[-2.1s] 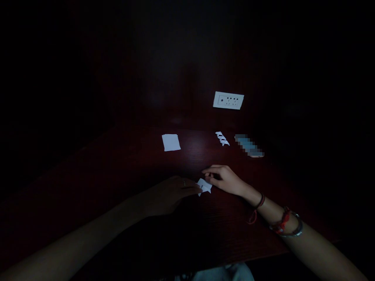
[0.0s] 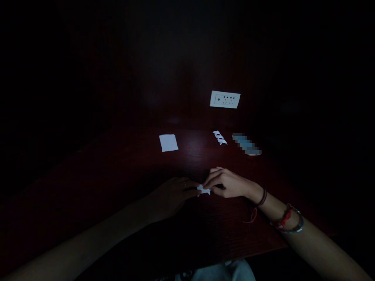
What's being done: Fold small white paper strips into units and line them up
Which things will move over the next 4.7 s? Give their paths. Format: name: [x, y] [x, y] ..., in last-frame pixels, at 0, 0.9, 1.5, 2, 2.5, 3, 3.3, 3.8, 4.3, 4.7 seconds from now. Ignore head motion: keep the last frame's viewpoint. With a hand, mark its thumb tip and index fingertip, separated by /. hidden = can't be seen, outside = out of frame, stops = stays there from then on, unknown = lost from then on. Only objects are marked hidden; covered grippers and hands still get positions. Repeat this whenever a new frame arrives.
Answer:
small folded white paper unit: [203, 190] [203, 186] [206, 178] [206, 179] [206, 172] [204, 173] [203, 173] [224, 155] [224, 150] [224, 147]
left hand: [185, 198]/[204, 194] [184, 194]/[204, 187] [177, 176]/[190, 170] [178, 177]/[189, 173] [178, 177]/[189, 174] [178, 177]/[189, 174] [178, 178]/[188, 174] [198, 160]/[203, 158] [209, 153]/[210, 152] [207, 152]/[209, 152]
right hand: [214, 189]/[203, 191] [210, 191]/[201, 178] [211, 173]/[206, 160] [211, 185]/[207, 174] [209, 178]/[207, 169] [211, 178]/[207, 171] [206, 178]/[202, 169] [227, 157]/[222, 153] unknown

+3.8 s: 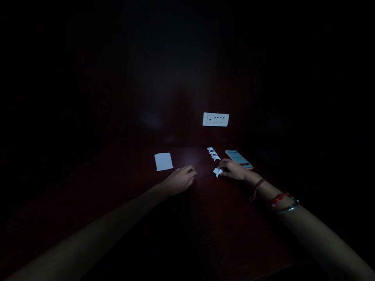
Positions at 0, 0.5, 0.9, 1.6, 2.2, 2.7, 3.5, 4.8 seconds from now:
small folded white paper unit: [218, 172] [218, 166] stops
white paper strip: [163, 162] [163, 162] [163, 162] [163, 162] [159, 161] [166, 152] [203, 197] [203, 203]
left hand: [193, 178]/[198, 176] [203, 170]/[204, 169] [201, 170]/[204, 169] [153, 164]/[154, 158] [150, 168]/[153, 163] [148, 165]/[150, 157] [187, 207]/[197, 195] [181, 202]/[191, 192]

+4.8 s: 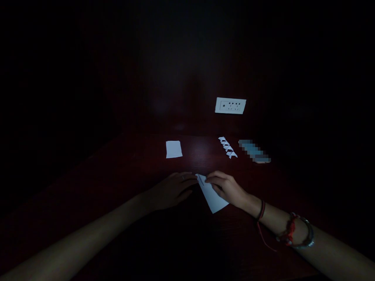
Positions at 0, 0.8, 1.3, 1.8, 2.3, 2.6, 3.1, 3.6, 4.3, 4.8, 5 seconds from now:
left hand: [190, 192]/[200, 182] [191, 192]/[200, 182] [191, 192]/[201, 181] [188, 191]/[199, 182] [184, 191]/[200, 179] [184, 191]/[200, 180] [184, 191]/[200, 181] [185, 191]/[201, 183] [184, 191]/[201, 181] stops
right hand: [214, 184]/[203, 183] [208, 190]/[203, 189] [208, 190]/[203, 190] [208, 189]/[203, 189] [208, 190]/[203, 190] [208, 191]/[203, 191] [209, 191]/[204, 192] [208, 192]/[204, 194] [208, 192]/[204, 193] [211, 191]/[202, 193] [212, 191]/[203, 192]

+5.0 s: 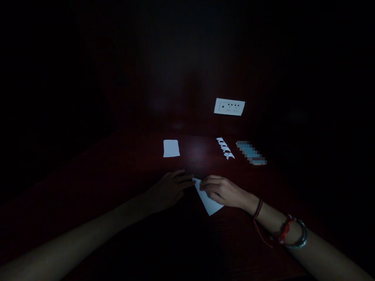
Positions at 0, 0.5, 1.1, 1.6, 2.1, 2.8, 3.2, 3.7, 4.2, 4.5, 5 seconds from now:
white paper strip: [210, 200] [211, 198] [210, 197] [210, 197] [202, 176] [203, 180] [203, 181] [202, 181] [203, 182] [202, 182] [203, 179]
left hand: [179, 190]/[196, 183] [180, 191]/[196, 183] [180, 191]/[196, 183] [180, 191]/[197, 183] [186, 191]/[196, 184] [191, 192]/[202, 186] stops
right hand: [210, 192]/[200, 193] [205, 184]/[195, 180] [210, 183]/[200, 183] [224, 189]/[213, 189] [225, 182]/[218, 173] [219, 172]/[215, 167] [212, 168]/[210, 164] [208, 173]/[206, 164] [208, 179]/[207, 174] [208, 179]/[205, 170] [210, 175]/[209, 159]

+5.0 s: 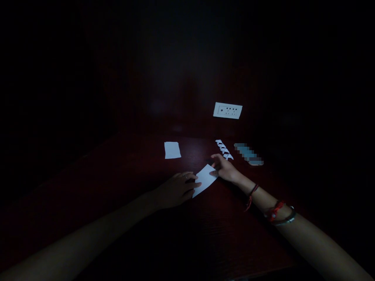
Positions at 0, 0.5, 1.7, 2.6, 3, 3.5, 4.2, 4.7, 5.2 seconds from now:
left hand: [193, 192]/[202, 186] [193, 191]/[201, 185] [193, 191]/[201, 185] [191, 189]/[200, 183] [191, 189]/[199, 183] [197, 190]/[199, 183] [191, 182]/[200, 175] [190, 186]/[196, 185] [188, 188]/[201, 180]
right hand: [210, 175]/[209, 160] [214, 177]/[205, 176] [212, 183]/[201, 180] [212, 180]/[203, 180] [212, 181]/[203, 181] [212, 178]/[202, 177] [213, 178]/[203, 177] [214, 182]/[204, 180] [215, 186]/[205, 183]

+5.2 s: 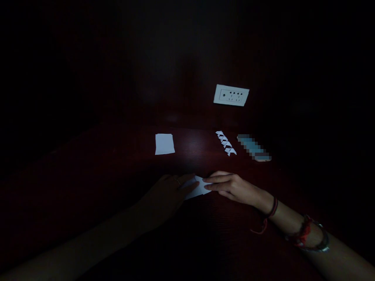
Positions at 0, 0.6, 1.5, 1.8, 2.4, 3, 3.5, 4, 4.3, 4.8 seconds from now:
left hand: [182, 195]/[199, 184] [180, 195]/[200, 184] [184, 193]/[199, 185] [184, 194]/[199, 185] [183, 194]/[199, 185] [184, 193]/[199, 185] [184, 193]/[199, 184] [185, 194]/[199, 185] [186, 193]/[200, 185] [187, 185]/[182, 171]
right hand: [217, 192]/[204, 189] [215, 193]/[203, 190] [227, 192]/[215, 196] [229, 190]/[217, 196] [237, 188]/[235, 193] [214, 183]/[198, 178] [215, 184]/[201, 179] [230, 191]/[220, 194] [227, 185]/[221, 188] [210, 192]/[201, 185]

